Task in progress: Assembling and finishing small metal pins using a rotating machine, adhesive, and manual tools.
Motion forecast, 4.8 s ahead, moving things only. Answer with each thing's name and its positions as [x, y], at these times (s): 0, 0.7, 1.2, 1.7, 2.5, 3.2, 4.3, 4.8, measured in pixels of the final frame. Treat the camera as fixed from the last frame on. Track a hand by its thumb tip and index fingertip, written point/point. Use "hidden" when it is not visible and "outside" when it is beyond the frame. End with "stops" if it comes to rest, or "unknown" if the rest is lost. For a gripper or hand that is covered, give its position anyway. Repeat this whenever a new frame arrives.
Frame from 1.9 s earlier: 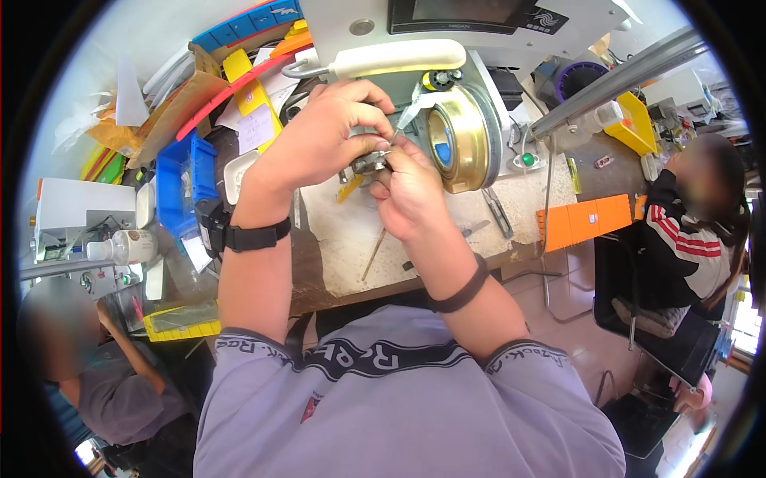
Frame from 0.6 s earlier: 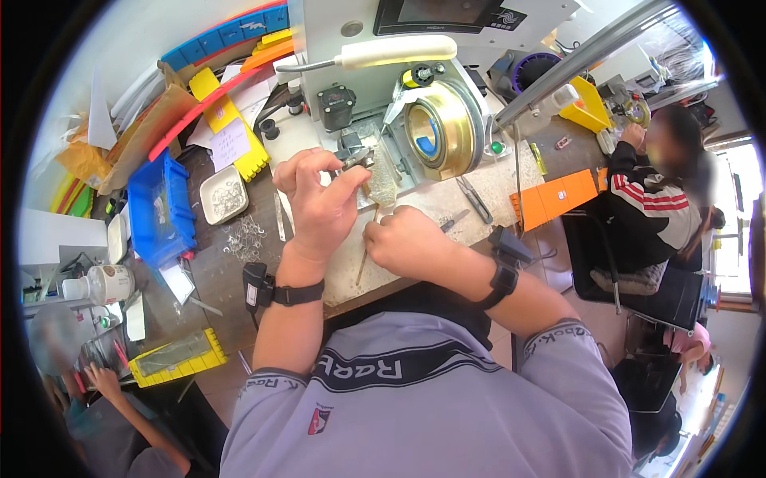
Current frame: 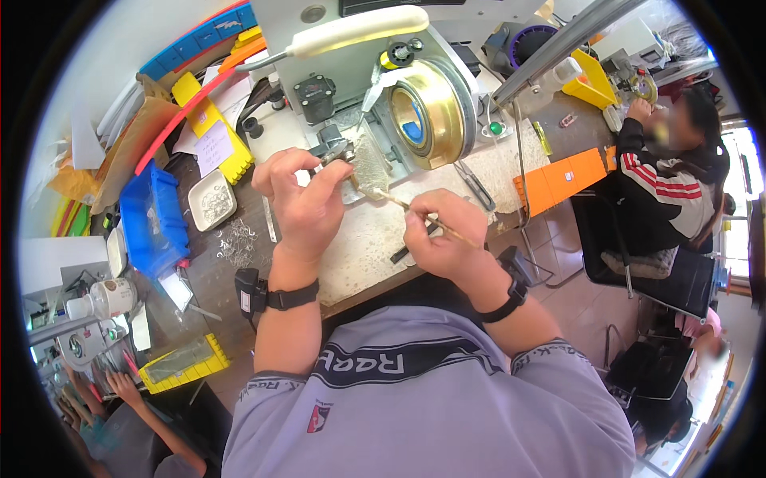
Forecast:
thin wooden-handled brush: [425, 216] [404, 187] [431, 210] [413, 192] [400, 246] [397, 253] stops
metal thread snips: [474, 184] [474, 184] [474, 184] [474, 184] [474, 184] [485, 181] [495, 176] [494, 175]
right hand: [412, 218]/[411, 217] [392, 180]/[390, 165] [429, 212]/[422, 194] [407, 195]/[402, 177] [412, 225]/[408, 210] [485, 192]/[489, 188] [491, 185]/[491, 188] [492, 187]/[492, 189]

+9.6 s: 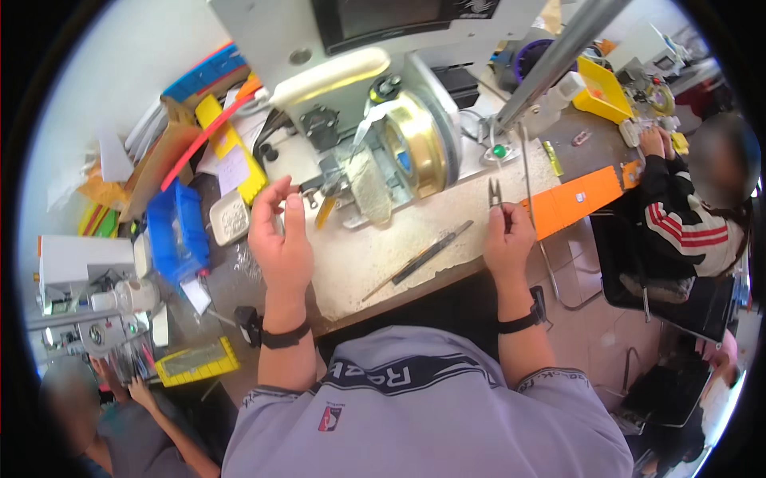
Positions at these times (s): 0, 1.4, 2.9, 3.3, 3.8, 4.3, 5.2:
metal thread snips: [496, 200] [452, 242] [390, 210] [458, 221] [483, 202] [483, 210] [483, 210]
left hand: [292, 195]/[289, 180] [327, 184]/[331, 174] [324, 199]/[322, 204] [189, 287]/[185, 294] [162, 228]/[155, 216] [150, 221]/[160, 231] [154, 235]/[153, 235]
right hand: [496, 208]/[498, 211] [448, 254]/[448, 249] [376, 214]/[386, 189] [449, 233]/[461, 215] [492, 203]/[503, 187] [399, 236]/[402, 229] [367, 224]/[367, 218]

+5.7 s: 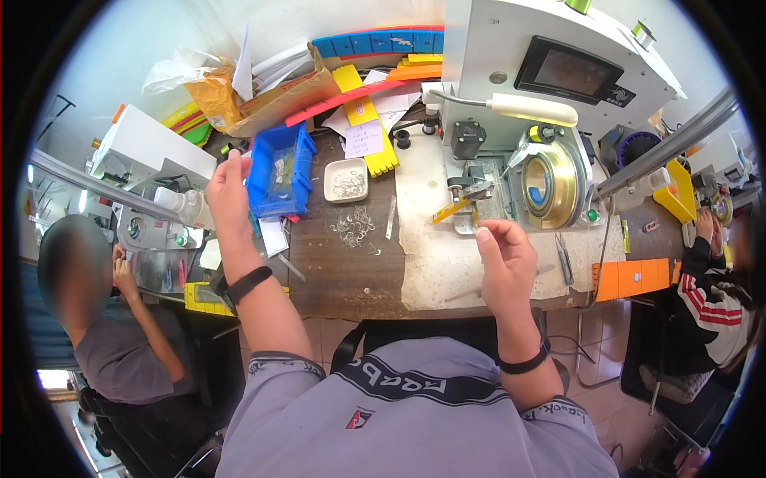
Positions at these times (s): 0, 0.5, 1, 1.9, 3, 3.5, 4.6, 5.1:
white needle-tip glue bottle: hidden hidden hidden hidden hidden hidden [639, 268] [583, 280]
small metal pin: hidden hidden hidden [476, 180] [481, 179] [486, 238] hidden [516, 246]
left hand: [243, 156]/[247, 159] [266, 166]/[238, 143] [257, 165]/[247, 144] [442, 193]/[442, 208] [481, 184]/[478, 180] [487, 240]/[491, 235] [493, 238]/[504, 235] [502, 243]/[502, 239]

